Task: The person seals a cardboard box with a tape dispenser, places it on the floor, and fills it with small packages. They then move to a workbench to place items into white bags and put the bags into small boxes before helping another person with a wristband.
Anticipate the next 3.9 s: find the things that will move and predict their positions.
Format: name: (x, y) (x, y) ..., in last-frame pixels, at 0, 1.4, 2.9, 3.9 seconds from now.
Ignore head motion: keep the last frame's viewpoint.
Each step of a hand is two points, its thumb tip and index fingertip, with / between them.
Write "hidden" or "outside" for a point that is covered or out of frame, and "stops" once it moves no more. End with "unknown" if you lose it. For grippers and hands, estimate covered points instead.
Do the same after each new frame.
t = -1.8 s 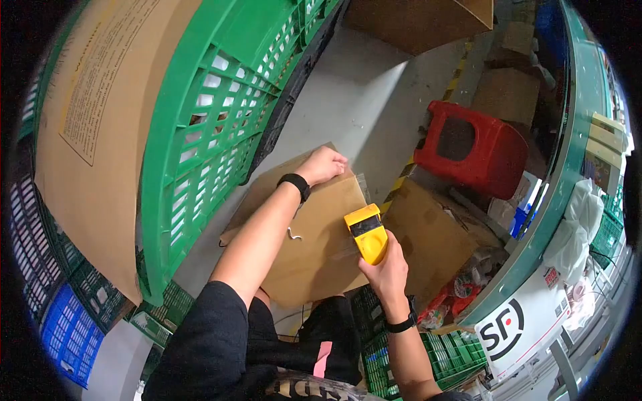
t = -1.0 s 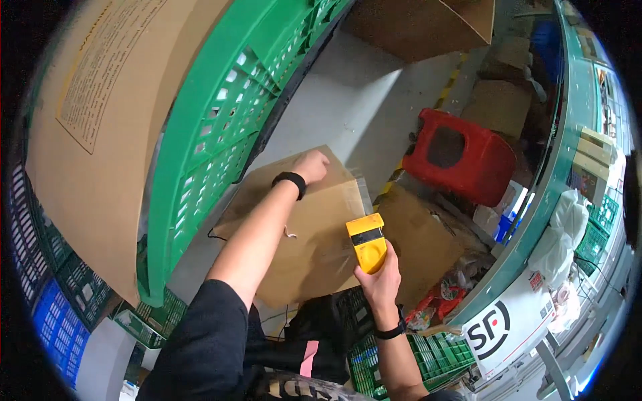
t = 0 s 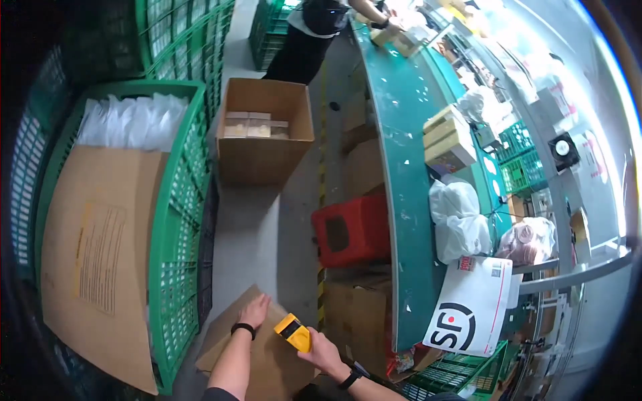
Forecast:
yellow tape dispenser: (294, 332) (337, 372) (338, 380) (324, 388)
large empty cardboard box: (259, 349) (276, 345) (257, 348) (289, 357)
left hand: (269, 298)/(263, 293) (257, 290)/(253, 297) (245, 284)/(232, 294) (284, 320)/(282, 306)
right hand: (300, 352)/(310, 328) (343, 389)/(351, 366) (337, 387)/(343, 367) outside/(333, 393)

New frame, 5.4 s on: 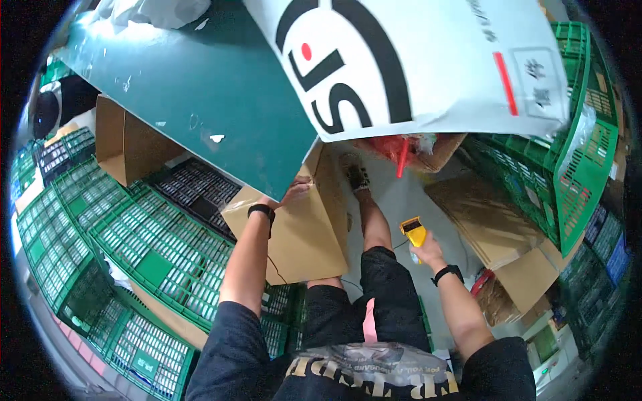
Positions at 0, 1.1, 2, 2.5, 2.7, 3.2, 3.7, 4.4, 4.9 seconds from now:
yellow tape dispenser: (414, 233) (418, 213) (424, 207) (408, 196) (399, 187) (441, 220) (462, 292) (469, 277) (450, 254)
large empty cardboard box: (296, 226) (279, 218) (285, 219) (299, 223) (289, 224) (318, 207) (321, 222) (274, 284) (285, 283)
left hand: (307, 187)/(307, 179) (264, 201)/(249, 199) (237, 204)/(236, 206) (263, 188)/(261, 186) (240, 240)/(239, 240) (307, 219)/(299, 219) (261, 232)/(242, 235) (350, 315)/(348, 316) (322, 296)/(315, 293)
right hand: (411, 247)/(426, 232) (416, 225)/(428, 205) (418, 217)/(428, 202) (404, 204)/(412, 186) (401, 197)/(411, 182) (437, 229)/(437, 220) (460, 295)/(462, 284) (466, 287)/(470, 277) (446, 265)/(451, 249)

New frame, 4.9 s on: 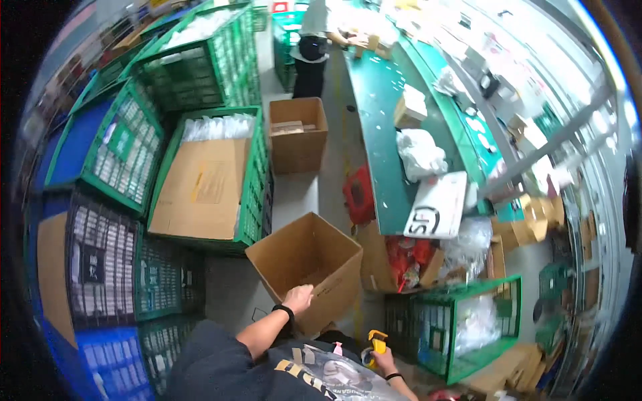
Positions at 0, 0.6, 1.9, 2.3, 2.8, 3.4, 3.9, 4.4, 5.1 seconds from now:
yellow tape dispenser: (376, 347) (393, 298) (364, 219) (377, 163) (371, 138) (435, 139) (432, 144) (418, 141) (426, 119)
large empty cardboard box: (306, 271) (266, 298) hidden hidden hidden hidden hidden hidden hidden
small white-topped product box: hidden hidden hidden (416, 66) (416, 66) (423, 84) (413, 93) (408, 95) (399, 102)
left hand: (313, 296)/(309, 293) (279, 332)/(278, 329) (295, 150)/(293, 139) (354, 149)/(352, 144) (369, 132)/(367, 133) (408, 101)/(414, 96) (400, 108)/(406, 99) (410, 113)/(415, 103) (385, 97)/(390, 87)
right hand: (370, 351)/(377, 347) (392, 304)/(393, 297) (363, 228)/(372, 217) (379, 165)/(376, 159) (374, 142)/(373, 144) (432, 137)/(439, 139) (435, 144)/(440, 146) (422, 143)/(427, 142) (415, 114)/(421, 111)

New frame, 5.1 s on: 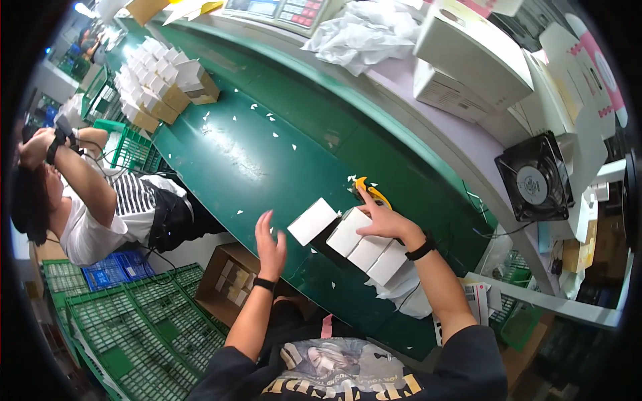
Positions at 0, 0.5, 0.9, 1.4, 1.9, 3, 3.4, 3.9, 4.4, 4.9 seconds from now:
small white-topped product box: (313, 222) (319, 212) (325, 204) (231, 251) (229, 350) (266, 336) (239, 299) (245, 257) (253, 252) (241, 261)
small white-topped product box: (348, 233) (330, 235) (327, 229) (241, 282) (236, 315) (263, 277) (251, 289) stops
left hand: (290, 237)/(277, 211) (322, 255)/(294, 224) (334, 247)/(300, 212) (257, 310)/(217, 274) (225, 358)/(225, 355) (270, 347)/(267, 350) (232, 304)/(231, 306) (246, 267)/(237, 264) (249, 280)/(243, 271) (239, 290)/(235, 283)
right hand: (359, 233)/(356, 198) (351, 245)/(340, 198) (360, 234)/(337, 198) (283, 283)/(275, 247) (235, 298)/(241, 299) (263, 282)/(268, 270) (250, 296)/(254, 293) (253, 261)/(253, 262) (257, 264)/(257, 262) (242, 307)/(242, 302)

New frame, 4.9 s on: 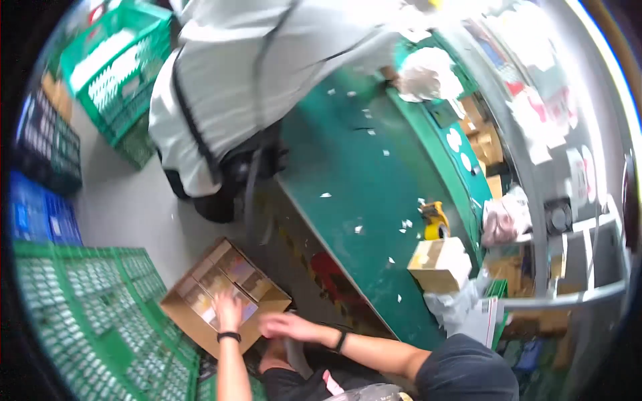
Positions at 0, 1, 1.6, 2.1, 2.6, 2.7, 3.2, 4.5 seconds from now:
small white-topped product box: (438, 257) (448, 255) (335, 308) (295, 376) (287, 380) (286, 377) (282, 366) (202, 290)
small white-topped product box: (443, 275) (453, 273) (433, 285) (359, 303) (260, 285) (263, 283) stops
left hand: (239, 299)/(231, 289) (434, 281)/(450, 261) (324, 319)/(312, 298) (283, 380)/(262, 373) (294, 384)/(273, 382) (294, 382)/(275, 381) (292, 374)/(274, 372) (191, 323)/(188, 324)
right hand: (268, 325)/(260, 318) (450, 289)/(464, 254) (442, 298)/(440, 268) (367, 312)/(354, 289) (255, 289)/(265, 276) (258, 288)/(269, 279) (253, 296)/(261, 278) (202, 292)/(208, 279)

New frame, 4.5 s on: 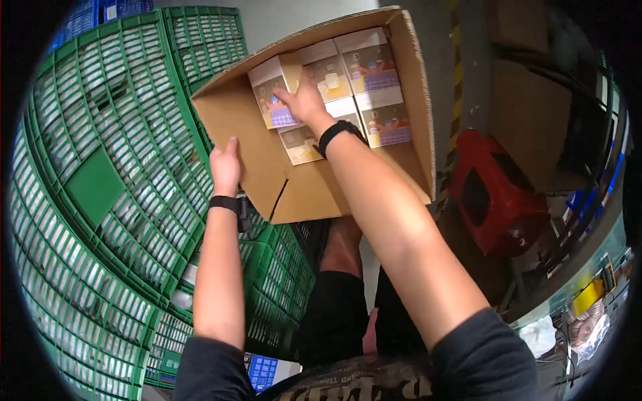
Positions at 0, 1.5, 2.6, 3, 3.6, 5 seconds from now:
open cardboard carton of packages: (321, 118) (325, 81) (314, 52) stops
small white-topped product box: (278, 92) (279, 136) hidden hidden hidden hidden
left hand: (236, 138)/(235, 135) (299, 217)/(299, 200) (484, 357)/(496, 344) (519, 326)/(543, 308) (599, 257)/(611, 231) unknown
right hand: (279, 94)/(302, 77) (430, 316)/(426, 308) (473, 347)/(479, 338) (476, 330)/(480, 317) (476, 302)/(501, 280) (510, 312)/(526, 299)

